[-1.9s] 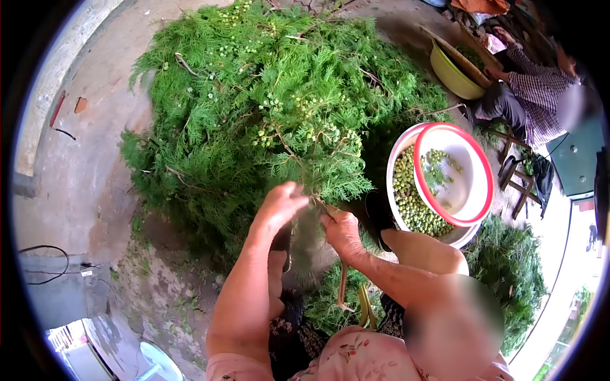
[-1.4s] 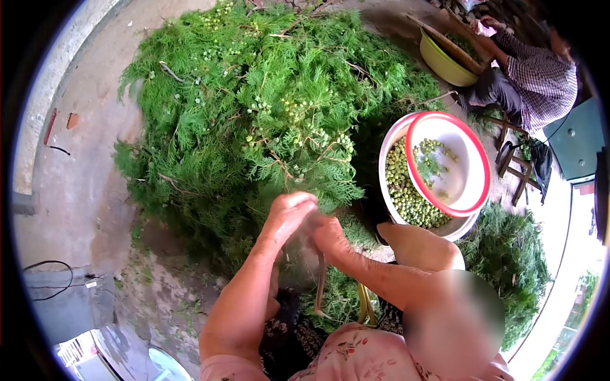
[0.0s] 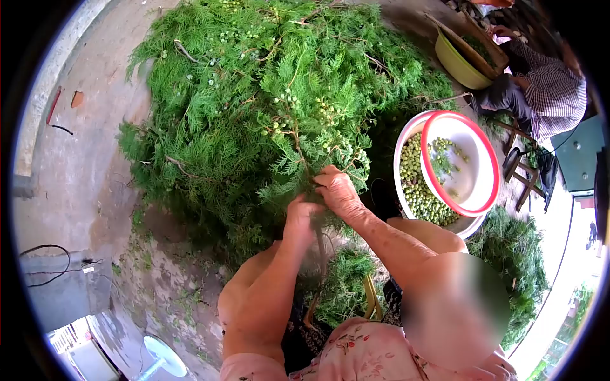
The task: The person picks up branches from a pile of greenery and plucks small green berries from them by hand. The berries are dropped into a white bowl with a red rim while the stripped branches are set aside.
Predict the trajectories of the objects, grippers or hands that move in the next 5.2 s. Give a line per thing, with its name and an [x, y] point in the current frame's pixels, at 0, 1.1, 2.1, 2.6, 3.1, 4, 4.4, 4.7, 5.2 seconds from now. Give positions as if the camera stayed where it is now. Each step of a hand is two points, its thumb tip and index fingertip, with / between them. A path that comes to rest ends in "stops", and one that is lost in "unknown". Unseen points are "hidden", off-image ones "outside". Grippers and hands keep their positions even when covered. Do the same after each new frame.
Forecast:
large cypress branch with thick woody stem: [307, 173] [299, 176] [307, 172] [308, 176] [305, 176] [300, 176] [300, 175] [298, 177] [299, 142]
left hand: [319, 216]/[324, 201] [305, 202]/[307, 200] [319, 195]/[309, 190] [317, 199]/[312, 194] [312, 198]/[306, 193] [313, 202]/[303, 194] [313, 214]/[316, 203] [308, 206]/[310, 200] [301, 167]/[300, 159]
right hand: [322, 189]/[316, 182] [326, 190]/[311, 178] [351, 161]/[352, 162] [339, 175]/[346, 177] [348, 185]/[339, 180] [329, 160]/[326, 157] [314, 189]/[316, 183] [337, 157]/[337, 156] [452, 146]/[451, 141]

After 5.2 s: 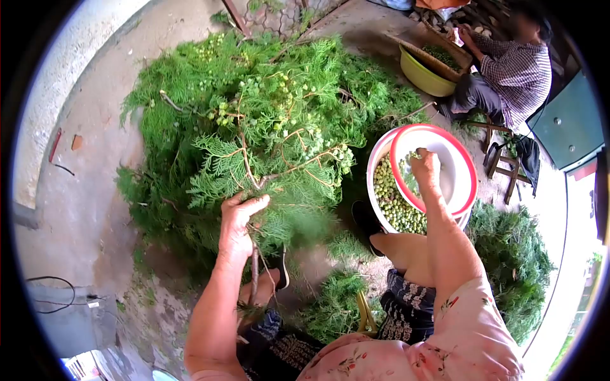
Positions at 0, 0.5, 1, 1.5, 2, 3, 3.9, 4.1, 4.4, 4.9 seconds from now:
large cypress branch with thick woody stem: [262, 176] [261, 160] [268, 198] [266, 193] [277, 205] [283, 212] [287, 213] [285, 210] [265, 211] [292, 163]
small cypress sprig with green berries: hidden hidden hidden hidden hidden [321, 168] [327, 169] [328, 165] [314, 165] [296, 188]
left hand: [266, 196]/[265, 190] [246, 182]/[249, 179] [236, 178]/[228, 168] [269, 194]/[272, 187] [270, 201]/[266, 196] [273, 214]/[273, 210] [286, 216]/[275, 205] [283, 214]/[272, 203] [260, 213]/[252, 203] [264, 173]/[261, 171]
right hand: [413, 156]/[413, 152] [313, 158]/[311, 139] [296, 185]/[301, 184] [294, 191]/[294, 190] [307, 192]/[307, 189] [309, 203]/[307, 202] [308, 199]/[307, 195] [308, 189]/[304, 187] [330, 154]/[327, 155] [317, 147]/[315, 149]

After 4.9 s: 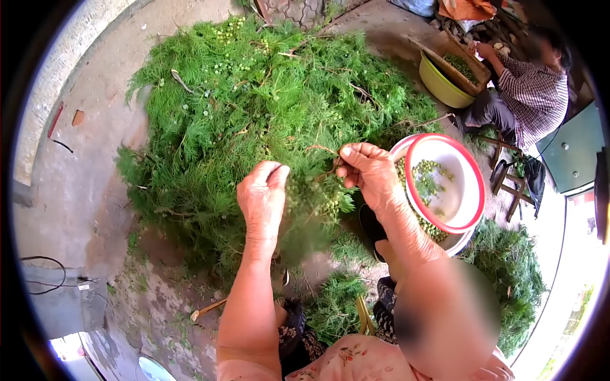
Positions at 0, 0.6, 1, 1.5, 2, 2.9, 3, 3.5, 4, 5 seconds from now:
small cypress sprig with green berries: [319, 190] [326, 160] [357, 174] [368, 196] [374, 203] [375, 212] [375, 215] [368, 205] [353, 208] [343, 197]
left hand: [284, 171]/[281, 168] [320, 173]/[323, 173] [342, 186]/[337, 187] [361, 193]/[353, 196] [359, 190]/[355, 190] [356, 192]/[354, 189] [357, 190]/[357, 187] [344, 177]/[341, 180] [336, 178]/[332, 182] [329, 164]/[333, 171]
right hand: [346, 149]/[343, 151] [327, 217]/[326, 202] [385, 156]/[388, 140] [362, 181]/[356, 164] [357, 184]/[354, 176] [366, 163]/[358, 172] [367, 162]/[362, 175] [375, 150]/[368, 162] [352, 184]/[342, 176] [342, 181]/[337, 175]

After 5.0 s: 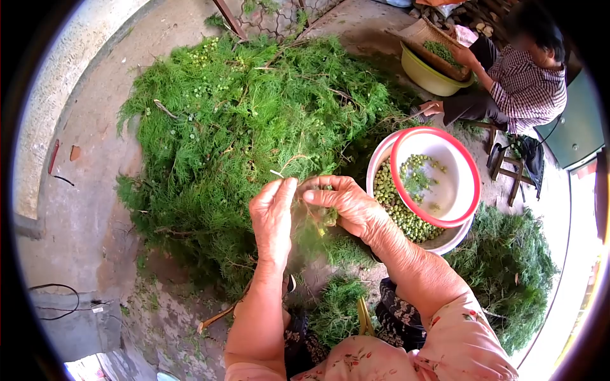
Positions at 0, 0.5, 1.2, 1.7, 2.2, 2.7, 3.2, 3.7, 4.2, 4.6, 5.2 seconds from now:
small cypress sprig with green berries: [310, 210] [302, 212] [292, 225] [294, 229] [297, 227] [306, 220] [326, 208] [317, 179] [359, 169] [359, 176] [347, 177]
left hand: [291, 181]/[296, 186] [295, 183]/[295, 185] [275, 183]/[280, 188] [272, 185]/[283, 191] [269, 185]/[279, 189] [270, 182]/[282, 185] [289, 192]/[296, 171] [306, 198]/[309, 185] [364, 182]/[363, 180] [356, 183]/[355, 182] [339, 181]/[339, 191]
right hand: [307, 195]/[303, 189] [304, 195]/[300, 197] [291, 209]/[290, 211] [295, 196]/[296, 212] [295, 199]/[291, 208] [303, 188]/[296, 201] [315, 176]/[309, 187] [322, 172]/[317, 187] [372, 156]/[372, 167] [429, 152]/[427, 156] [443, 149]/[440, 147]

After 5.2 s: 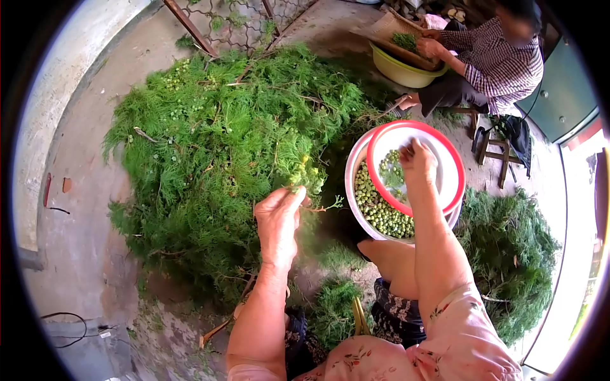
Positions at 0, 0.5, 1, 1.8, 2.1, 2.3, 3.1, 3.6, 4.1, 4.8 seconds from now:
small cypress sprig with green berries: [307, 184] [294, 189] [305, 193] [301, 182] [299, 178] [301, 174] [300, 188] [293, 192] [303, 195] [301, 191]
left hand: [300, 189]/[300, 199] [303, 206]/[305, 208] [318, 211]/[319, 210] [300, 192]/[299, 190] [298, 197]/[296, 189] [301, 198]/[301, 192] [301, 202]/[301, 207] [285, 204]/[287, 204] [296, 200]/[298, 197] [301, 201]/[300, 199]
right hand: [413, 141]/[411, 140] [286, 210]/[296, 178] [305, 165]/[310, 182] [318, 167]/[309, 180] [287, 187]/[305, 173] [295, 179]/[304, 177] [308, 166]/[308, 186] [392, 137]/[390, 145] [428, 164]/[427, 167] [310, 200]/[300, 174]

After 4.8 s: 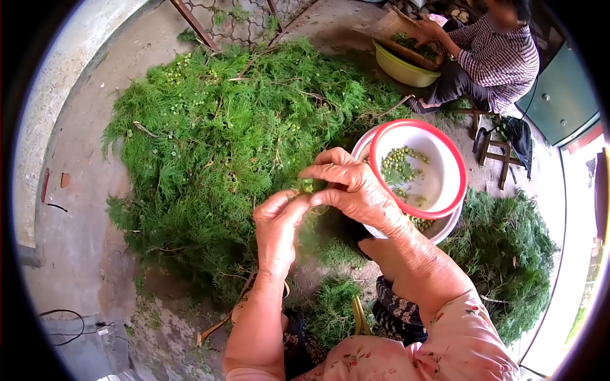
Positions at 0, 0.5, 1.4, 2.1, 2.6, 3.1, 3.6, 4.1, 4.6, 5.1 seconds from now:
large cypress branch with thick woody stem: [260, 193] [260, 193] [260, 193] [260, 193] [260, 193] [260, 193] [264, 256] [226, 263] [205, 246] [209, 248]
small cypress sprig with green berries: [307, 189] [304, 184] [283, 196] [310, 210] [370, 167] hidden hidden hidden hidden hidden
left hand: [307, 199]/[305, 196] [298, 201]/[294, 196] [276, 193]/[276, 190] [309, 204]/[311, 198] [268, 212]/[269, 210] [279, 261]/[268, 238] [236, 240]/[239, 235] [196, 230]/[195, 229] [188, 227]/[187, 227] [247, 251]/[244, 243]
right hand: [316, 197]/[306, 171] [353, 140]/[348, 140] [392, 149]/[387, 141] [308, 191]/[308, 186] [383, 177]/[385, 171] [451, 244]/[452, 232] [425, 221]/[421, 215] [288, 213]/[285, 212] [266, 224]/[259, 222] [259, 232]/[261, 227]

